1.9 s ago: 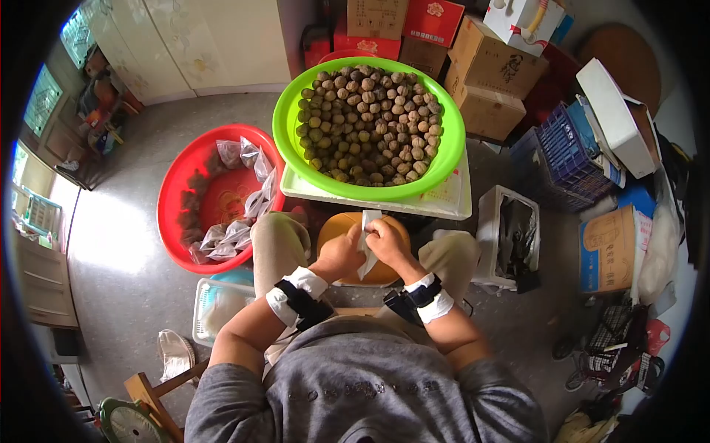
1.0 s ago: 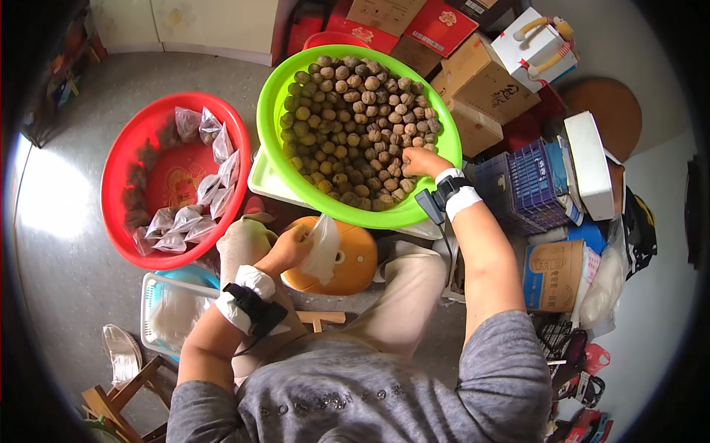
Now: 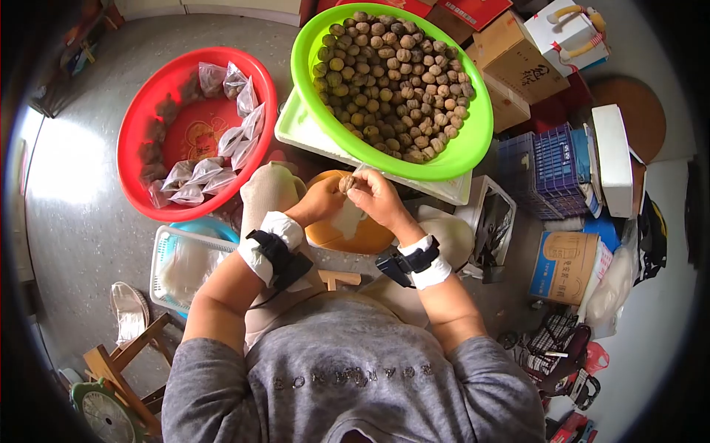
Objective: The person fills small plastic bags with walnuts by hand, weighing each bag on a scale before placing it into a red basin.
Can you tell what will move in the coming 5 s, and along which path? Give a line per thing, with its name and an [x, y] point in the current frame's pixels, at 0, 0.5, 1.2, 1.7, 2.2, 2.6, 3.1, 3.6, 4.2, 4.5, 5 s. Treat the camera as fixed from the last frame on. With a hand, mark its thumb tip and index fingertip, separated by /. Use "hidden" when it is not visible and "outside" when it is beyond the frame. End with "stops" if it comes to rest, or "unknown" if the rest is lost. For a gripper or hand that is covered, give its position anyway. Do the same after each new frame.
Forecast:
small clear plastic bag: [347, 216] [353, 196] [351, 190] [352, 194] [345, 198] [347, 195] [349, 193] [350, 193] [342, 195] [347, 191] [349, 190]
brown walnut: hidden hidden hidden [404, 129] [354, 201] hidden hidden hidden hidden hidden hidden
brown walnut: hidden hidden hidden hidden hidden hidden hidden [425, 89] [348, 191] hidden hidden
left hand: [345, 192]/[347, 187] [340, 189]/[339, 182] stops
right hand: [351, 193]/[349, 182] [353, 208]/[361, 198] [440, 126]/[441, 114] [409, 131]/[401, 120] [353, 205]/[358, 195] [365, 202]/[364, 198] [428, 94]/[426, 87] [438, 90]/[425, 81] [349, 193]/[349, 189] [383, 167]/[375, 162] [403, 97]/[408, 88]

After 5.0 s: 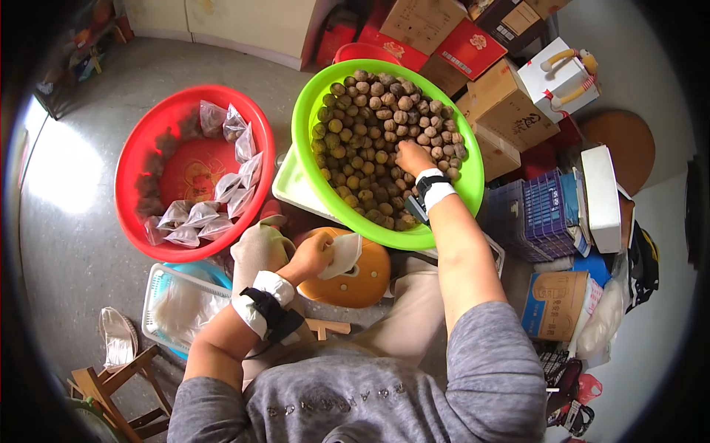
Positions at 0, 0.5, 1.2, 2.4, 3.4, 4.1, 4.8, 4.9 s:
small clear plastic bag: [343, 255] [342, 257] [335, 258] [341, 255] [338, 256] [340, 254] [337, 257] [328, 263]
brown walnut: hidden [391, 223] [337, 256] hidden hidden hidden hidden hidden
brown walnut: hidden hidden hidden hidden hidden hidden [385, 219] [342, 248]
right hand: [398, 160]/[403, 150] [408, 223]/[389, 208] [343, 262]/[344, 252] [421, 182]/[413, 166] [364, 275]/[359, 270] [385, 158]/[383, 151] [405, 217]/[381, 215] [351, 248]/[341, 243]

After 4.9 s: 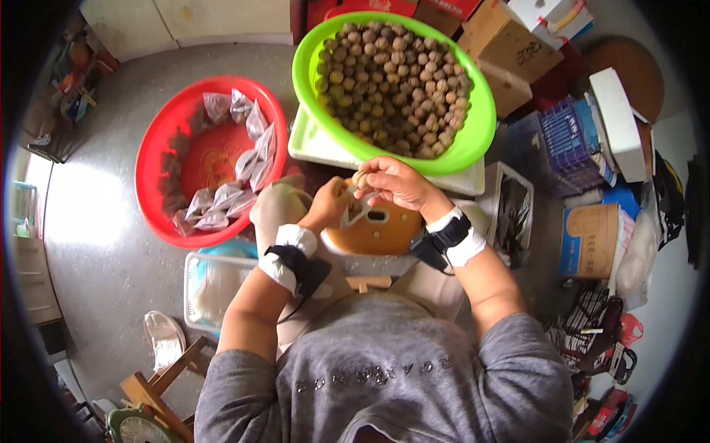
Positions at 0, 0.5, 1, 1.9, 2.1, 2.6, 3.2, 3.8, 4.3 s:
small clear plastic bag: [354, 207] [356, 200] [362, 196] [362, 198] [358, 201] [356, 201] [363, 196] [364, 197] [356, 207]
brown walnut: hidden hidden hidden [383, 142] [366, 190] hidden hidden hidden hidden
right hand: [369, 176]/[359, 175] [368, 194]/[373, 194] [375, 99]/[379, 92] [397, 141]/[379, 135] [365, 196]/[364, 187] [362, 202]/[360, 194] [358, 86]/[354, 81] [395, 85]/[381, 73] [359, 195]/[360, 191]

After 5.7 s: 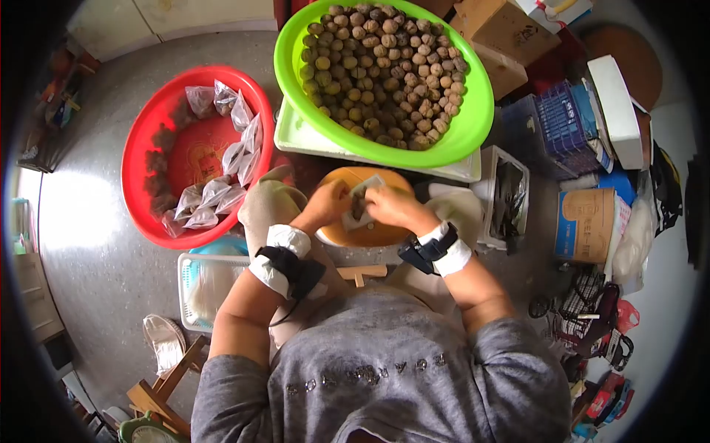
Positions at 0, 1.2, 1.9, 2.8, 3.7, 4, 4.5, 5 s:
right hand: [368, 205]/[373, 201] [346, 56]/[337, 59] [363, 205]/[368, 196] [305, 71]/[307, 68] [367, 194]/[363, 193] [362, 201]/[368, 193] [359, 74]/[359, 68] [322, 75]/[324, 71]

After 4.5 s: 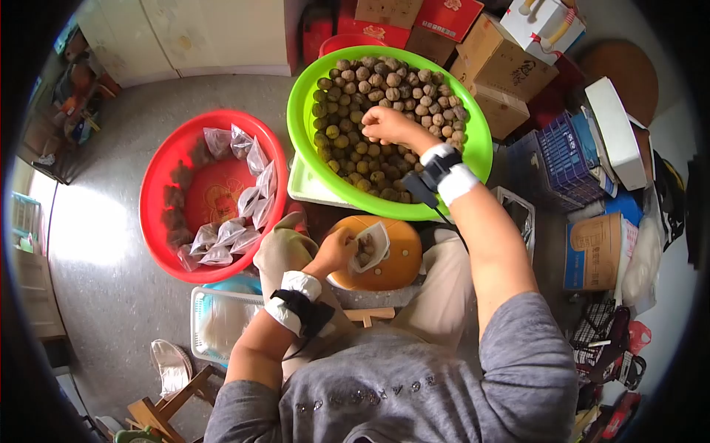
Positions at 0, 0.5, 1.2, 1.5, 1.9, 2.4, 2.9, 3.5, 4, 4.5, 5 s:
small clear plastic bag: [369, 247] [368, 246] [361, 259] [360, 256] [367, 249] [369, 248] [368, 249] [362, 255] [369, 249] stops
brown walnut: hidden hidden hidden hidden hidden hidden [366, 140] [363, 252] hidden hidden hidden
right hand: [364, 133]/[364, 126] [332, 130]/[333, 125] [374, 249]/[364, 240] [367, 259]/[369, 252] [396, 217]/[391, 215] [365, 145]/[361, 142] [373, 135]/[361, 129] [371, 249]/[374, 238] [418, 144]/[417, 141] [372, 173]/[370, 162] [394, 159]/[379, 159]

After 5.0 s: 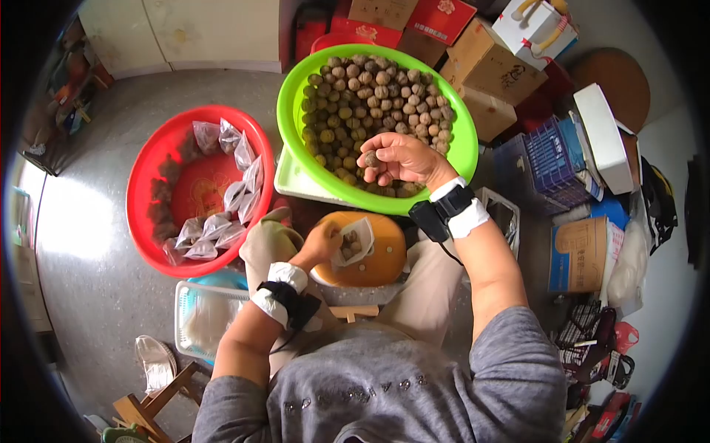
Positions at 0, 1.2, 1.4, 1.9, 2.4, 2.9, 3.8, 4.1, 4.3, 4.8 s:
brown walnut: hidden hidden hidden [376, 169] [360, 237] hidden hidden hidden hidden hidden
dark brown walnut: hidden hidden hidden hidden hidden hidden [382, 153] [391, 188] hidden hidden
right hand: [380, 152]/[366, 152] [361, 147]/[360, 140] [360, 147]/[359, 145] [390, 165]/[372, 158] [361, 242]/[363, 232] [406, 142]/[404, 136] [387, 150]/[378, 149] [408, 185]/[388, 179] [375, 245]/[365, 234] [373, 237]/[379, 220]

